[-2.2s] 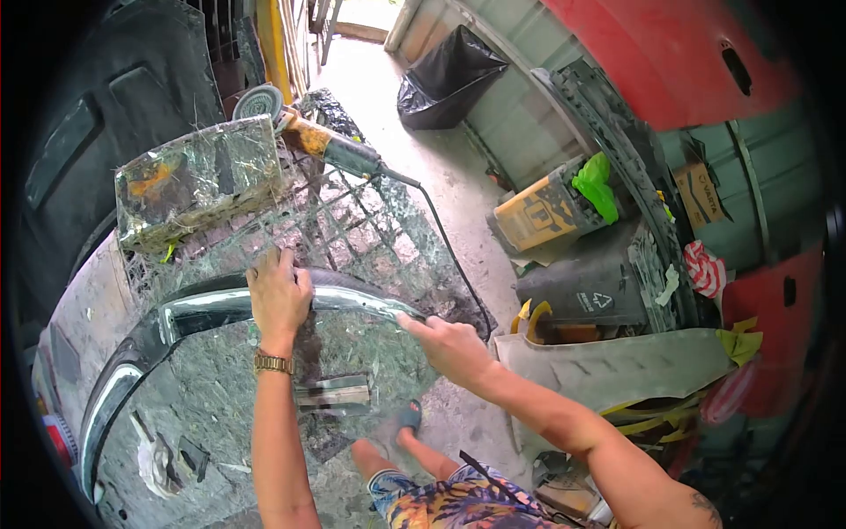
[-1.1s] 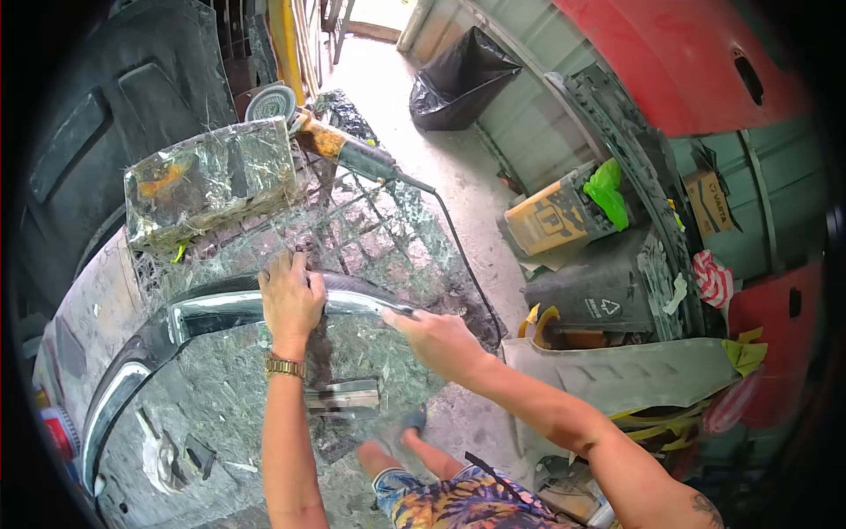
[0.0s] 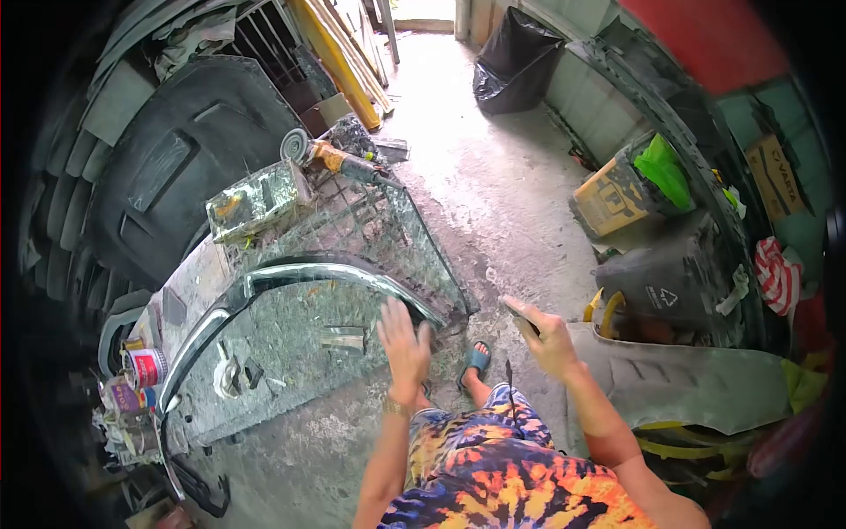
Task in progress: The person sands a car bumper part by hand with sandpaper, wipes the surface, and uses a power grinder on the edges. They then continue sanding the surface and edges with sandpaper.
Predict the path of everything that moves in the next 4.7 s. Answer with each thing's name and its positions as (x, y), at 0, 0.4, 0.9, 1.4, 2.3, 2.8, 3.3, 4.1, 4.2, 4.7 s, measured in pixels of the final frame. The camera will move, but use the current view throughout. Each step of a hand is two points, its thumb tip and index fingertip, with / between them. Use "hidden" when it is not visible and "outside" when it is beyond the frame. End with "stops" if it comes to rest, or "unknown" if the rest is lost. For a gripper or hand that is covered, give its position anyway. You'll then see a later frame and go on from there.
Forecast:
grey sandpaper sheet: (524, 320) (466, 345) (305, 391) (292, 356) (340, 348) (342, 362) (343, 372) (335, 356) (337, 358) (345, 353)
flat rectangular sanding block: (344, 340) (344, 340) (344, 340) (337, 335) (350, 350) (397, 356) (380, 348) (390, 376) (380, 381) (386, 348)
left hand: (429, 323)/(399, 299) (454, 379)/(447, 357) (308, 377)/(309, 382) (296, 352)/(297, 352) (340, 354)/(334, 329) (327, 356)/(322, 332) (345, 384)/(333, 348) (324, 354)/(326, 343) (330, 362)/(333, 349) (342, 356)/(349, 346)
right hand: (517, 320)/(508, 294) (464, 348)/(453, 319) (337, 367)/(325, 343) (339, 349)/(333, 338) (345, 371)/(346, 358) (375, 350)/(381, 331) (346, 356)/(350, 342) (367, 364)/(370, 353) (363, 370)/(364, 360) (365, 352)/(368, 338)

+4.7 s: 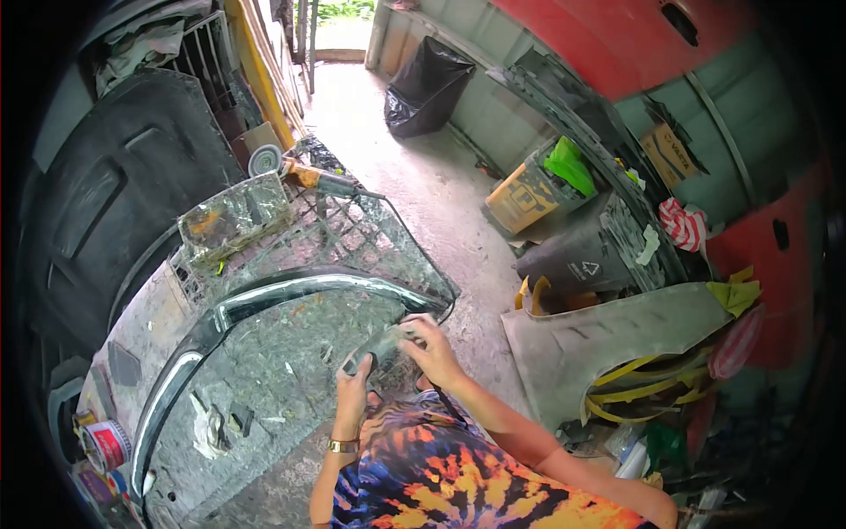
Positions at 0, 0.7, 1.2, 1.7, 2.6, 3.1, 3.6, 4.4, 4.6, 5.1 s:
grey sandpaper sheet: (374, 349) (385, 355) (396, 349) (394, 345) (407, 333) (416, 302) (405, 298) (400, 294) (379, 284) (367, 282)
flat rectangular sanding block: (407, 336) (389, 352) hidden hidden hidden hidden hidden hidden hidden hidden
left hand: (370, 354)/(367, 346) (363, 350)/(373, 330) (380, 347)/(365, 328) (378, 344)/(367, 333) (398, 340)/(388, 330) (303, 265)/(299, 262) stops
right hand: (401, 337)/(399, 324) (383, 333)/(381, 318) (390, 347)/(383, 323) (391, 346)/(384, 327) (402, 348)/(401, 336) (419, 307)/(413, 291) (410, 302)/(398, 286) (401, 296)/(391, 280) (386, 289)/(376, 274) (375, 285)/(363, 273)

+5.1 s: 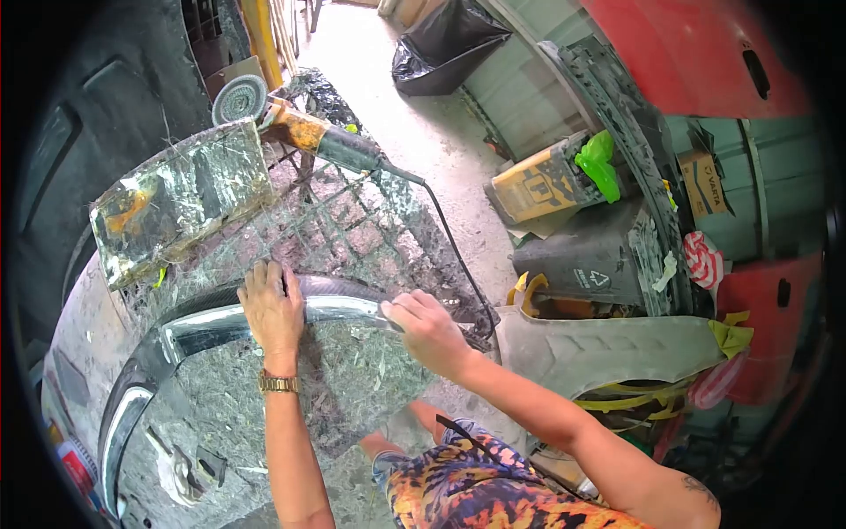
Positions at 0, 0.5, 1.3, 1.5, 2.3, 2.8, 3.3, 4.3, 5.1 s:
grey sandpaper sheet: (393, 317) (389, 316) (383, 314) (432, 335) (431, 330) (426, 327) (424, 325) (420, 323) (416, 324)
right hand: (402, 322)/(388, 305) (403, 323)/(389, 306) (393, 319)/(374, 301) (437, 335)/(423, 317) (437, 333)/(425, 313) (434, 332)/(421, 312) (429, 328)/(419, 307) (421, 324)/(411, 302) (423, 326)/(407, 303)

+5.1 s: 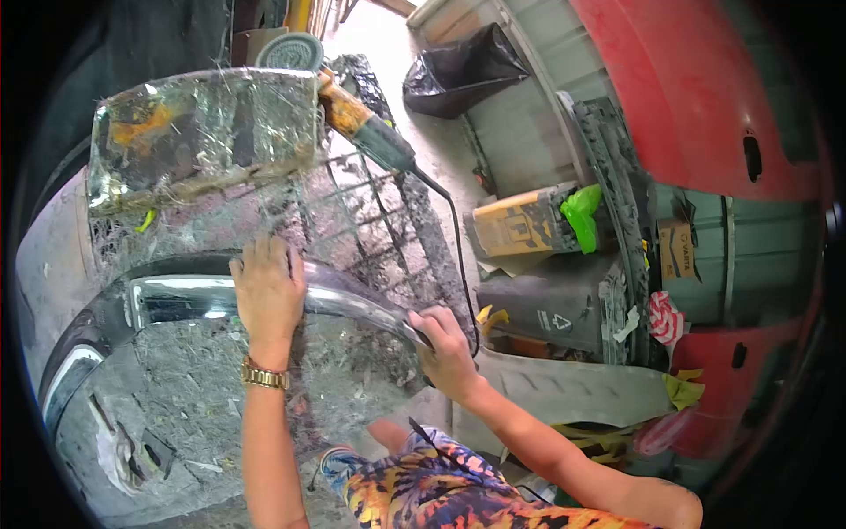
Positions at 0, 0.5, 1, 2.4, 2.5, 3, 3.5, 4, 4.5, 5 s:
grey sandpaper sheet: (418, 335) (416, 328) (411, 328) (404, 336) (428, 351) (376, 320) (447, 362) (436, 350) (565, 318) (562, 313)
left hand: (293, 247)/(281, 247) (293, 250)/(281, 248) (292, 249)/(280, 247) (292, 246)/(280, 250) (292, 246)/(278, 247) (291, 245)/(277, 246) (294, 246)/(282, 246) (293, 245)/(281, 247) (337, 300)/(313, 255) (500, 399)/(466, 369)
right hand: (423, 338)/(413, 312) (421, 340)/(416, 316) (413, 334)/(405, 309) (415, 345)/(405, 319) (424, 350)/(416, 325) (384, 326)/(369, 301) (444, 364)/(442, 344) (431, 348)/(430, 328) (553, 317)/(556, 305) (556, 315)/(555, 307)

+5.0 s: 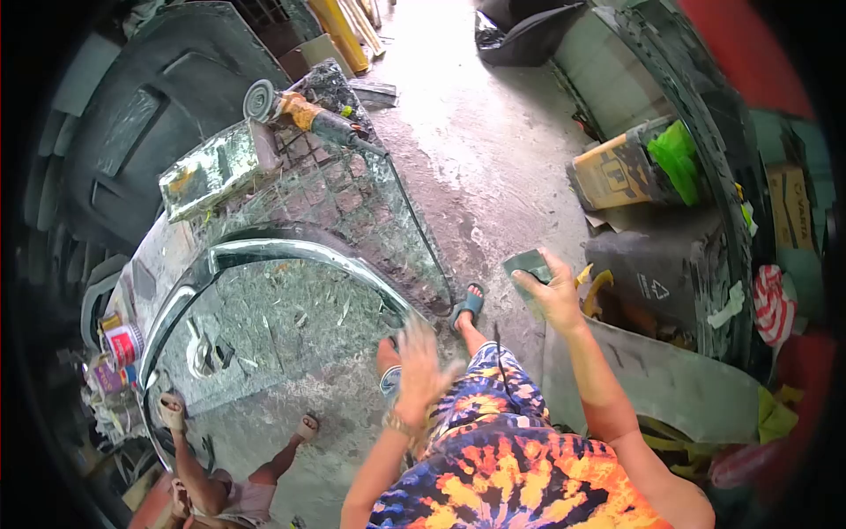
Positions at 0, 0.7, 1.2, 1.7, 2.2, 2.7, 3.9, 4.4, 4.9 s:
grey sandpaper sheet: (527, 268) (432, 303) (406, 319) (407, 325) (468, 325) (402, 327) (401, 326) (376, 300) (441, 370)
left hand: (464, 358)/(429, 317) (374, 320)/(365, 302) (318, 218)/(316, 221) (318, 219)/(315, 222) (405, 317)/(379, 281) (318, 257)/(317, 256) (339, 232)/(334, 233) stops
right hand: (515, 271)/(518, 260) (425, 309)/(431, 298) (399, 312)/(399, 307) (406, 320)/(398, 309) (454, 323)/(464, 312) (406, 330)/(395, 313) (405, 325)/(395, 310) (384, 305)/(373, 290) (443, 373)/(439, 357)

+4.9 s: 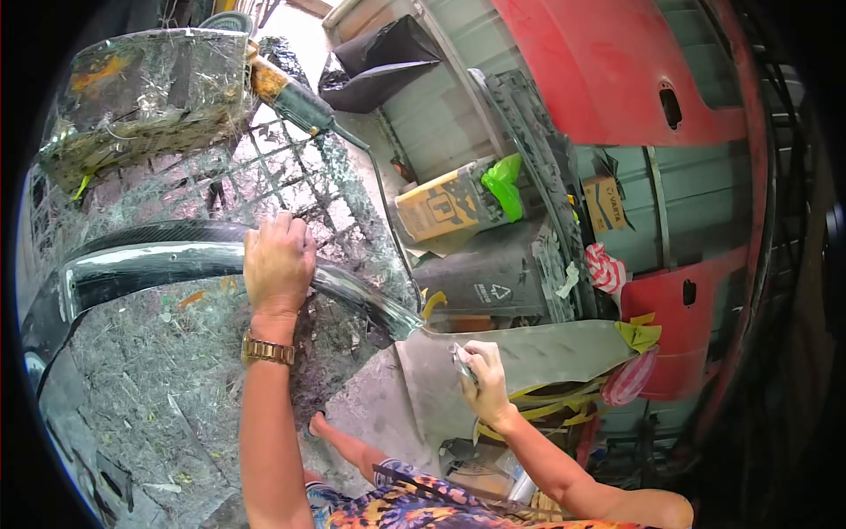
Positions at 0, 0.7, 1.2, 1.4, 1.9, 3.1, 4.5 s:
grey sandpaper sheet: (463, 364) (401, 326) (457, 354) (420, 335) (408, 333) (421, 351) (399, 318)
curved black bumper part: (119, 264) (119, 264) (120, 260) (121, 259) (123, 258) (143, 247) (150, 243)
right hand: (461, 368)/(459, 350) (406, 330)/(399, 315) (454, 357)/(451, 340) (424, 345)/(419, 327) (410, 338)/(404, 322) (416, 346)/(409, 326) (401, 315)/(400, 303)

